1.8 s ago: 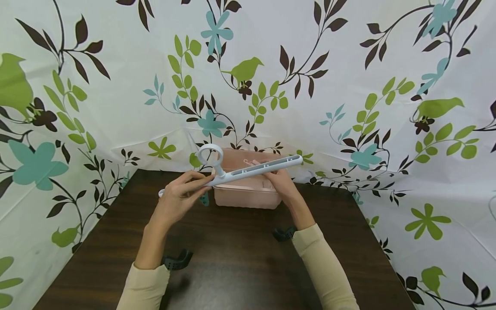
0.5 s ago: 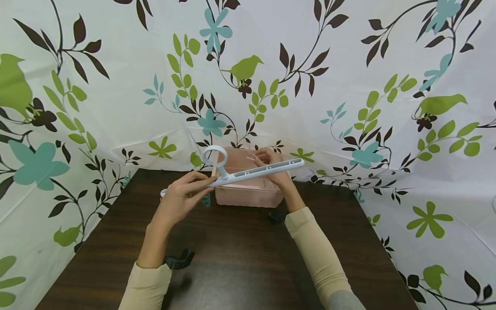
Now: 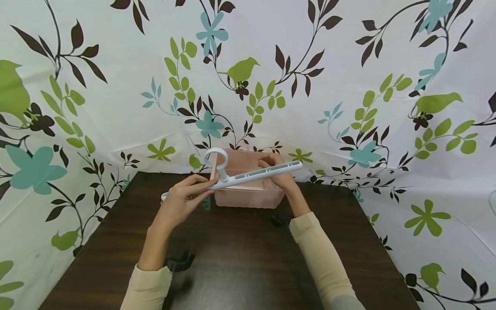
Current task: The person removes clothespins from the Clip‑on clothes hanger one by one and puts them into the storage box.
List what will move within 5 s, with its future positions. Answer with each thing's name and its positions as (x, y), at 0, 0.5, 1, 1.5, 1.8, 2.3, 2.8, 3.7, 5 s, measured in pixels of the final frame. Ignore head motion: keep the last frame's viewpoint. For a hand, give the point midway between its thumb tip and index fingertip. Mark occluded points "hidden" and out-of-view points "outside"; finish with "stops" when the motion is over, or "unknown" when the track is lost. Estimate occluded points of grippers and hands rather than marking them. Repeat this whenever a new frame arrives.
light blue clip-on hanger: (225, 182) (230, 184) (236, 184) (243, 185) (249, 186) (258, 181) (266, 174) (268, 175) (267, 180)
orange clothespin: hidden (165, 204) (169, 203) (170, 189) (177, 185) (187, 173) (193, 165) (204, 153) (204, 157)
teal clothespin: (207, 203) (210, 206) (214, 206) (215, 201) (221, 201) (230, 194) (240, 181) (242, 182) (240, 187)
left hand: (209, 190) (214, 192) (221, 192) (226, 187) (234, 187) (239, 181) (218, 163) (207, 148) (209, 160)
right hand: (256, 161) (294, 151) (286, 170) (279, 191) (272, 196) (268, 191) (278, 186) (279, 187) (278, 192)

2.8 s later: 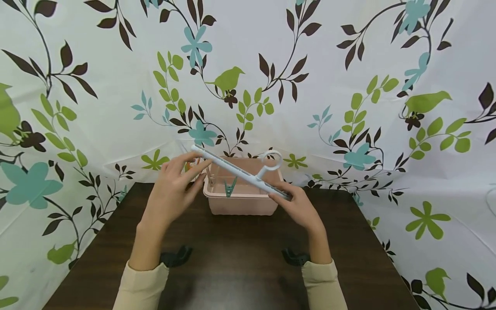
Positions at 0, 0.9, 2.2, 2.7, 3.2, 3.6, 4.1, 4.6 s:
light blue clip-on hanger: (255, 180) (258, 181) (257, 185) (255, 186) (257, 187) (260, 190) (260, 190) (264, 187)
orange clothespin: (181, 174) (192, 160) (192, 165) (190, 165) (189, 168) (193, 170) stops
pale pink clothespin: (211, 179) (215, 180) (214, 184) (212, 184) (214, 186) (218, 189) (217, 190) (221, 187)
teal clothespin: (229, 188) (231, 188) (230, 194) (228, 195) (230, 197) (234, 199) (235, 200) (238, 197)
left hand: (204, 170) (194, 155) (196, 167) (193, 169) (191, 171) (192, 175) (193, 171) (191, 170)
right hand: (267, 192) (269, 193) (267, 197) (267, 199) (268, 200) (272, 201) (273, 203) (277, 200)

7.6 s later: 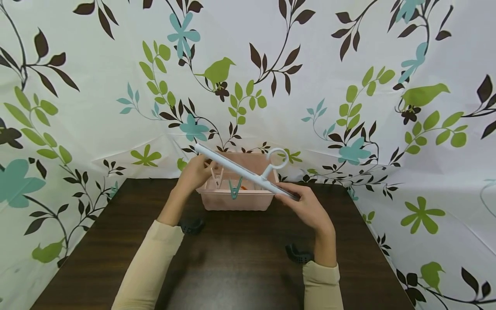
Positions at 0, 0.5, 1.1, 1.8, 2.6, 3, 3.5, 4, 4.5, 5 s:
pale pink clothespin: (218, 177) (220, 171) (219, 170) (217, 169) (212, 168) (207, 168) (210, 169) stops
left hand: (214, 162) (210, 164) (224, 172) (222, 170) (217, 172) (212, 170) (210, 178) (212, 176) (213, 174) (212, 172)

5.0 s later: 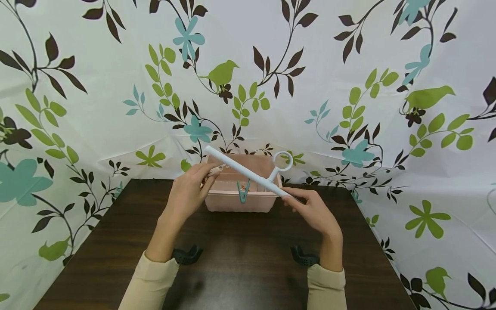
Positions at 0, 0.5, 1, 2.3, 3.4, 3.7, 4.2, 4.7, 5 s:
pale pink clothespin: (217, 170) (220, 175) (227, 174) (231, 171) (231, 172) hidden hidden hidden hidden
teal clothespin: (243, 193) (247, 188) (248, 187) (244, 191) (243, 191) (243, 191) (246, 187) (247, 183) (246, 181)
left hand: (215, 172) (221, 173) (229, 173) (228, 176) (227, 176) (229, 173) (238, 172) (238, 168) (238, 165)

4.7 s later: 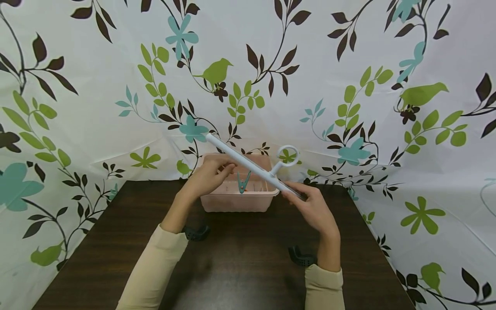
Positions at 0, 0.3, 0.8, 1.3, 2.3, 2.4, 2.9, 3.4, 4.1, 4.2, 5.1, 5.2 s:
teal clothespin: (243, 183) (242, 181) (239, 178) (237, 179) (233, 180) (233, 180) (229, 176) (226, 171) (226, 173) (227, 173) stops
left hand: (234, 168) (234, 165) (239, 173) (242, 176) (238, 182) (239, 182) (237, 179) (235, 177) (231, 180) (230, 181) (236, 177) (236, 176)

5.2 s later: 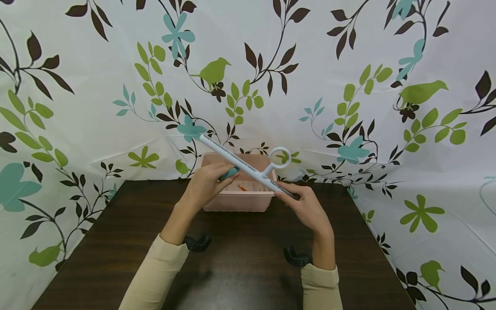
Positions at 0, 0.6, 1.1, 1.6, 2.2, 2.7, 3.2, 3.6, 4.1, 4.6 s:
light blue clip-on hanger: (262, 177) (262, 178) (264, 179) (267, 174) (267, 175) (261, 177) (261, 177) (261, 177) (260, 177) (251, 186)
teal clothespin: (229, 173) (230, 175) (233, 176) (230, 175) (233, 171) (231, 173) (232, 181) (234, 187) stops
left hand: (234, 175) (234, 176) (235, 175) (232, 176) (235, 172) (233, 176) (230, 172) (227, 165) (202, 147) (207, 164)
right hand: (274, 190) (274, 191) (275, 193) (277, 188) (277, 188) (272, 189) (272, 190) (273, 189) (272, 189) (263, 198)

